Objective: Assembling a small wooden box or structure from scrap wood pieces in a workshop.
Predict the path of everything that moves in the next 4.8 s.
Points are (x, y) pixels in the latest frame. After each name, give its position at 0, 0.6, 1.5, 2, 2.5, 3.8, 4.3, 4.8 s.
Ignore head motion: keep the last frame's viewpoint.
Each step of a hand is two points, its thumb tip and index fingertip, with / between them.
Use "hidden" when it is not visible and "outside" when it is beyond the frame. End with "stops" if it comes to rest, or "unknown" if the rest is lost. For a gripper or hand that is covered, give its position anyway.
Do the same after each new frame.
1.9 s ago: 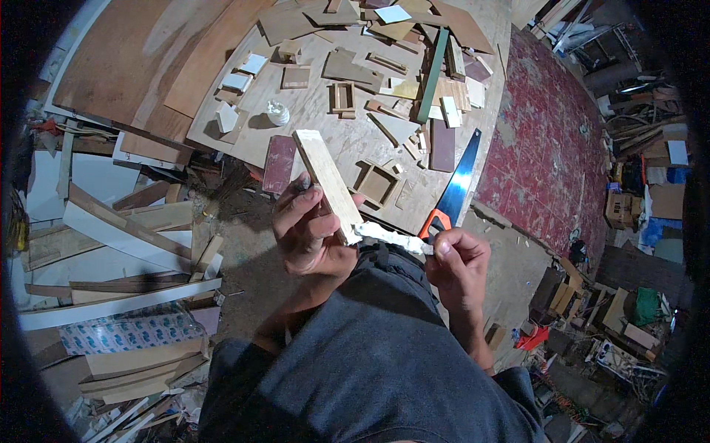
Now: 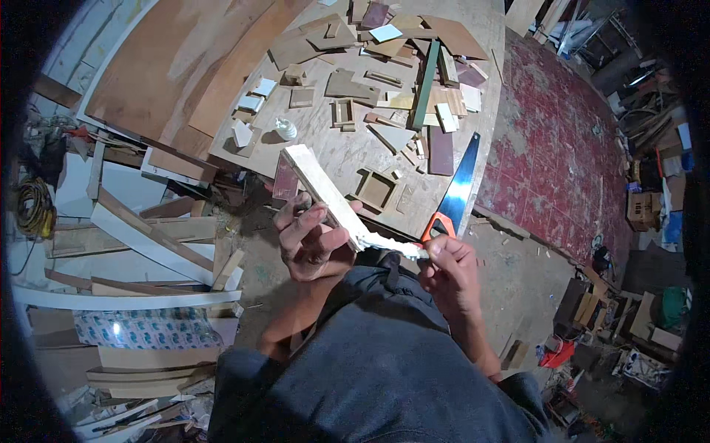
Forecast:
pale plywood strip: (326, 196) (347, 212) (246, 133) (239, 111) (253, 114) (200, 219) (223, 205) (298, 182)
glue-coated applicator stick: (395, 247) (413, 272) (322, 167) (291, 149) (305, 152) (295, 119) hidden hidden
left hand: (359, 224)/(349, 231) (377, 247)/(366, 246) (268, 152)/(240, 148) (259, 129)/(236, 123) (264, 131)/(248, 120) (186, 224)/(184, 217) (213, 205)/(212, 195) (297, 177)/(300, 176)
right hand: (437, 242)/(431, 255) (453, 261)/(447, 273) (354, 155)/(348, 171) (324, 149)/(325, 157) (334, 146)/(328, 165) (303, 112)/(313, 117) (288, 124)/(298, 115) (371, 204)/(391, 174)

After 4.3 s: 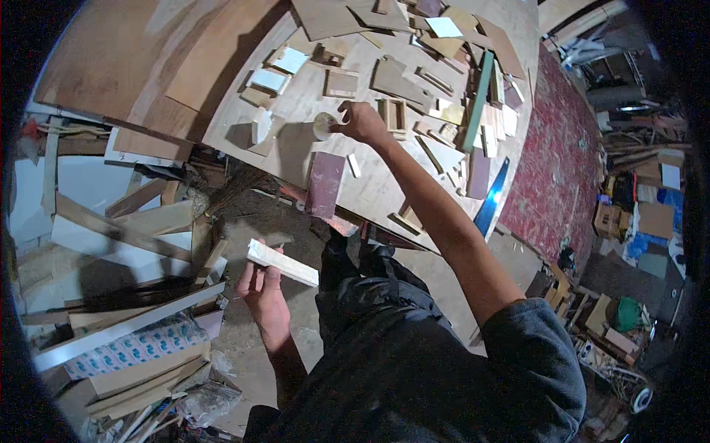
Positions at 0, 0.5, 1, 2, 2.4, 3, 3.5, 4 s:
pale plywood strip: (283, 264) (375, 226) (412, 236) (479, 251) (484, 253) (487, 252) (493, 253) (500, 258)
small wooden box with divider: (408, 218) (408, 218) (418, 212) (504, 267) (508, 268) (511, 266) stops
left hand: (271, 267)/(255, 244) (375, 221)/(374, 215) (415, 228)/(412, 218) (490, 244)/(484, 223) (494, 247)/(489, 226) (498, 244)/(492, 222) (505, 247)/(498, 222) (512, 254)/(505, 226)
right hand: (333, 126)/(345, 113) (416, 229)/(439, 199) (414, 229)/(434, 195) (493, 303)/(531, 240) (498, 303)/(536, 239) (502, 301)/(541, 237) stops

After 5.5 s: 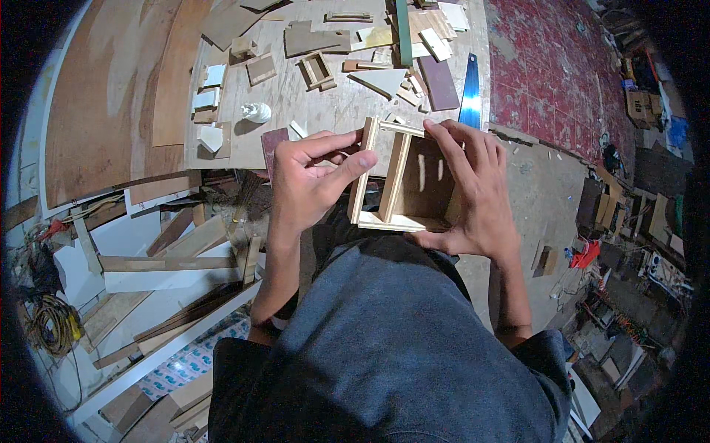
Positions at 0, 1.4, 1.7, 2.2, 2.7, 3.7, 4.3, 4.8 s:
pale plywood strip: (362, 172) (349, 186) (354, 184) (358, 178) (360, 174) (368, 153) (363, 174) (354, 181)
small wooden box with divider: (407, 177) (396, 188) (398, 186) (403, 178) (406, 176) (403, 167) (389, 184) (391, 197)
left hand: (372, 157)/(362, 136) (358, 169)/(353, 147) (362, 168)/(355, 146) (368, 160)/(362, 140) (368, 156)/(364, 134) (376, 207)/(355, 127) (389, 247)/(365, 170) (382, 270)/(341, 178)
right hand: (424, 231)/(434, 124) (421, 243)/(419, 132) (423, 243)/(423, 130) (425, 238)/(430, 121) (430, 236)/(433, 120) (414, 228)/(436, 115) (400, 251)/(412, 137) (389, 255)/(435, 139)

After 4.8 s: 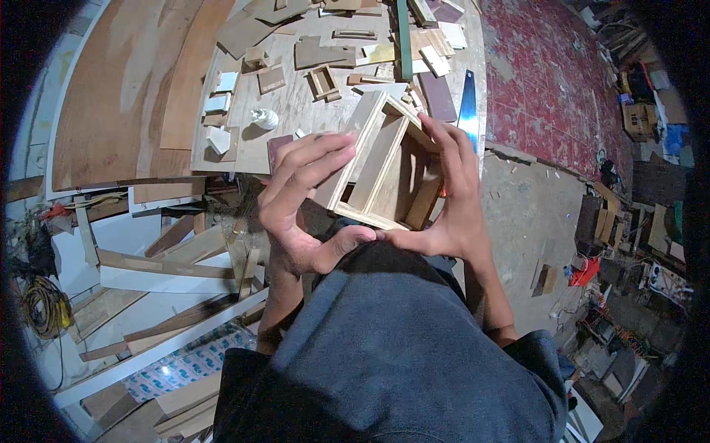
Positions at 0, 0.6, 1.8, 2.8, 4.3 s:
pale plywood strip: (354, 151) (344, 157) (429, 146) (340, 92) (358, 134)
small wooden box with divider: (387, 166) (384, 169) (414, 170) (348, 136) (362, 159)
left hand: (378, 233)/(342, 145) (373, 236)/(329, 129) (421, 250)/(369, 125) (327, 154)/(344, 137) (347, 155)/(344, 164)
right hand: (385, 230)/(427, 120) (385, 230)/(433, 120) (422, 245)/(408, 147) (354, 159)/(393, 114) (383, 156)/(382, 153)

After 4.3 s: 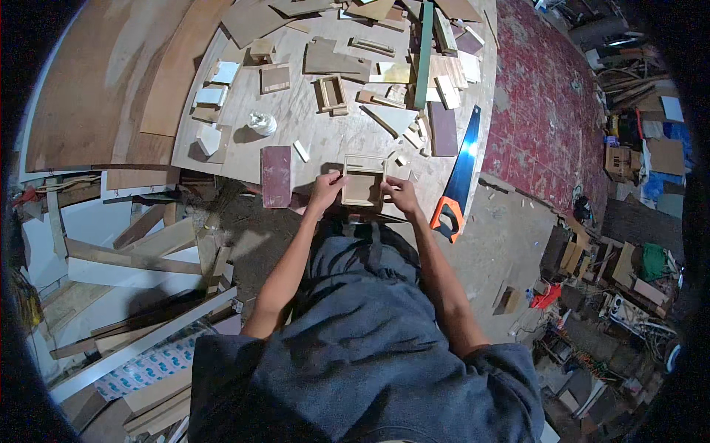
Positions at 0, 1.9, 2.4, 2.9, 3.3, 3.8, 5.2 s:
thin tan wood slat: hidden (413, 182) (410, 178) (419, 196) (413, 182) (402, 165) (364, 164)
left hand: (350, 176)/(345, 184) (331, 196)/(330, 191) (336, 205)/(333, 200) (337, 190)/(330, 186) (344, 184)/(338, 177) (345, 186)/(338, 179) (348, 171)/(345, 170)
right hand: (385, 183)/(383, 178) (414, 194)/(420, 196) (408, 189)/(420, 182) (418, 201)/(417, 198) (407, 189)/(409, 189) (405, 173)/(408, 164) (383, 172)/(383, 164)

